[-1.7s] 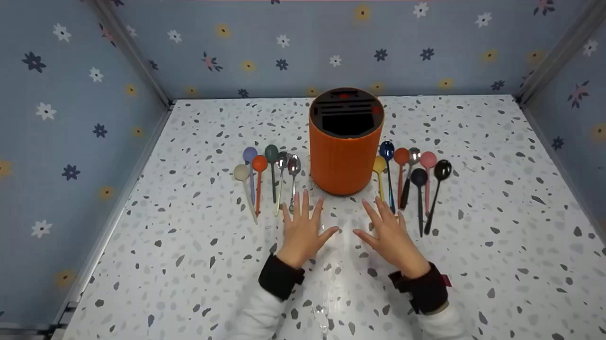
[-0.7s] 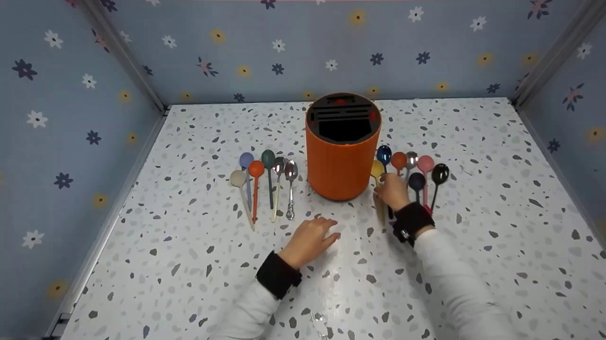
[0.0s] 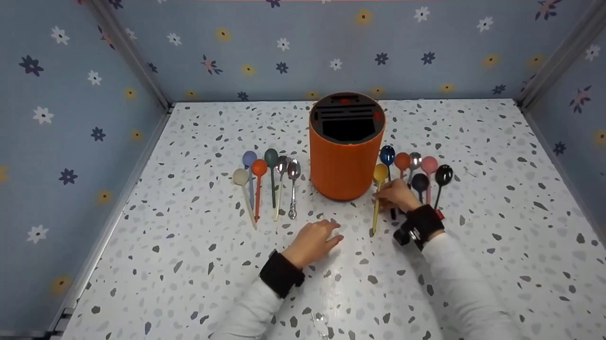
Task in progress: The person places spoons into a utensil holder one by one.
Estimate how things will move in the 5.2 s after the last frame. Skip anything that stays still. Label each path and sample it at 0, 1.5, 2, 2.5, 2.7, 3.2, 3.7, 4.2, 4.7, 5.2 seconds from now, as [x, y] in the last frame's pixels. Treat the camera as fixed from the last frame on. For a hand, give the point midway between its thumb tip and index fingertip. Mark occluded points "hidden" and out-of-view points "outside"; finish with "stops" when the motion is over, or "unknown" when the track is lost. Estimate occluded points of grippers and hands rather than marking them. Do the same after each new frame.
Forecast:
yellow plastic spoon: [377, 199] [367, 222] [374, 199] [379, 171] [379, 158] [385, 114] [392, 85] [391, 84] [388, 90] [370, 116]
left hand: [335, 227] [359, 235] [364, 213] [368, 187] [368, 175] [372, 134] [374, 106] [372, 102] [371, 105] [370, 109]
right hand: [368, 193] [360, 213] [366, 188] [370, 161] [371, 149] [381, 103] [386, 75] [387, 74] [384, 80] [388, 99]

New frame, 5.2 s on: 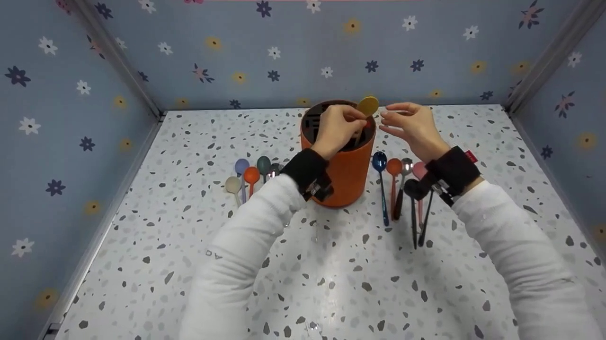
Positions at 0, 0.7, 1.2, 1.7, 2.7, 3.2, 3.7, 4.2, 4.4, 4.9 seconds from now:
metallic blue spoon: [383, 188] [383, 188] [383, 188] [383, 188] [378, 190] [381, 189] [377, 197] [375, 202] [377, 204] [380, 203]
left hand: [359, 117] [382, 164] [375, 202] [367, 213] [361, 223] [358, 218] [361, 215] [364, 220] stops
right hand: [377, 106] [388, 139] [381, 159] [377, 168] [371, 181] [374, 180] [371, 186] [370, 191] [373, 193] [376, 191]

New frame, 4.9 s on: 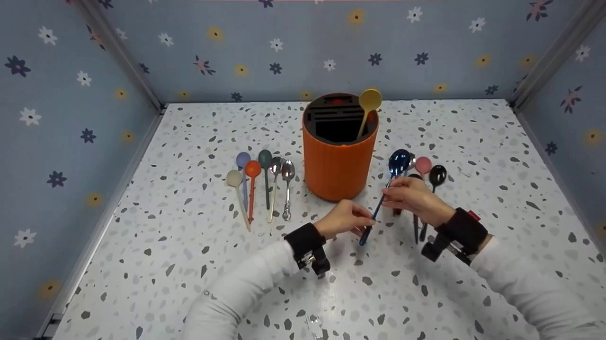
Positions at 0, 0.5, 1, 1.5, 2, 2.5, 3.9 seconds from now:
metallic blue spoon: [383, 195] [387, 181] [392, 158] [398, 122] [397, 90] [396, 74] [369, 95]
left hand: [368, 218] [370, 206] [373, 186] [375, 156] [371, 127] [366, 107] [356, 101]
right hand: [379, 185] [383, 171] [387, 148] [392, 113] [391, 84] [392, 65] [366, 85]

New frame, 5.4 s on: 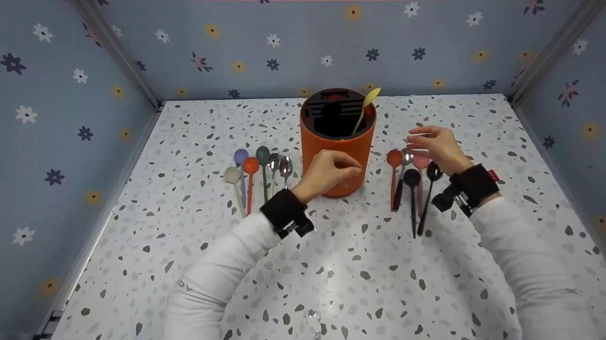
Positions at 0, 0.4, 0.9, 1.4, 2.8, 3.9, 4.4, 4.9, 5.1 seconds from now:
burnt-orange plastic spoon: [394, 179] [394, 179] [394, 179] [393, 179] [390, 176] [369, 192] [369, 195] [371, 188] [374, 182]
left hand: [354, 165] [351, 179] [348, 190] [347, 194] [349, 201] [353, 203] [358, 209] [360, 204] [362, 199]
right hand: [402, 131] [397, 145] [391, 158] [388, 164] [385, 163] [364, 179] [362, 182] [365, 175] [368, 168]

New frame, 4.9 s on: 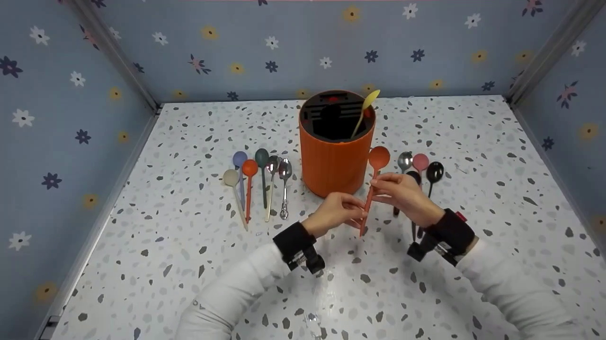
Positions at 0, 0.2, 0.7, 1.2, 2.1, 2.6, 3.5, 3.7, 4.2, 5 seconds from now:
burnt-orange plastic spoon: [371, 191] [374, 185] [378, 160] [381, 131] [382, 78] [379, 76] [365, 115] stops
left hand: [360, 207] [362, 201] [364, 182] [364, 155] [362, 104] [358, 99] [362, 128] [366, 140] [365, 169] [356, 191]
right hand: [364, 177] [368, 170] [374, 148] [376, 120] [377, 68] [373, 66] [393, 109] [398, 117] [397, 143] [397, 164]

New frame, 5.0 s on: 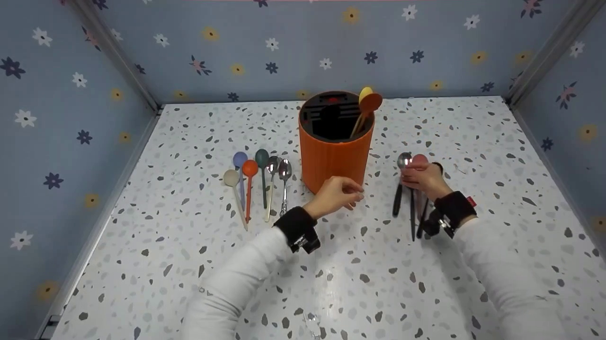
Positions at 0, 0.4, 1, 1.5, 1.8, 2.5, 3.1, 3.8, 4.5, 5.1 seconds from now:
steel spoon with dark handle: [400, 184] [400, 184] [398, 184] [396, 185] [394, 185] [385, 188] [377, 193] [372, 190] [375, 157] [368, 98]
left hand: [355, 191] [353, 197] [350, 203] [349, 208] [350, 210] [353, 213] [357, 211] [362, 211] [364, 184] [359, 132]
right hand: [396, 165] [397, 169] [393, 177] [390, 179] [387, 181] [378, 184] [369, 188] [367, 184] [370, 155] [366, 97]

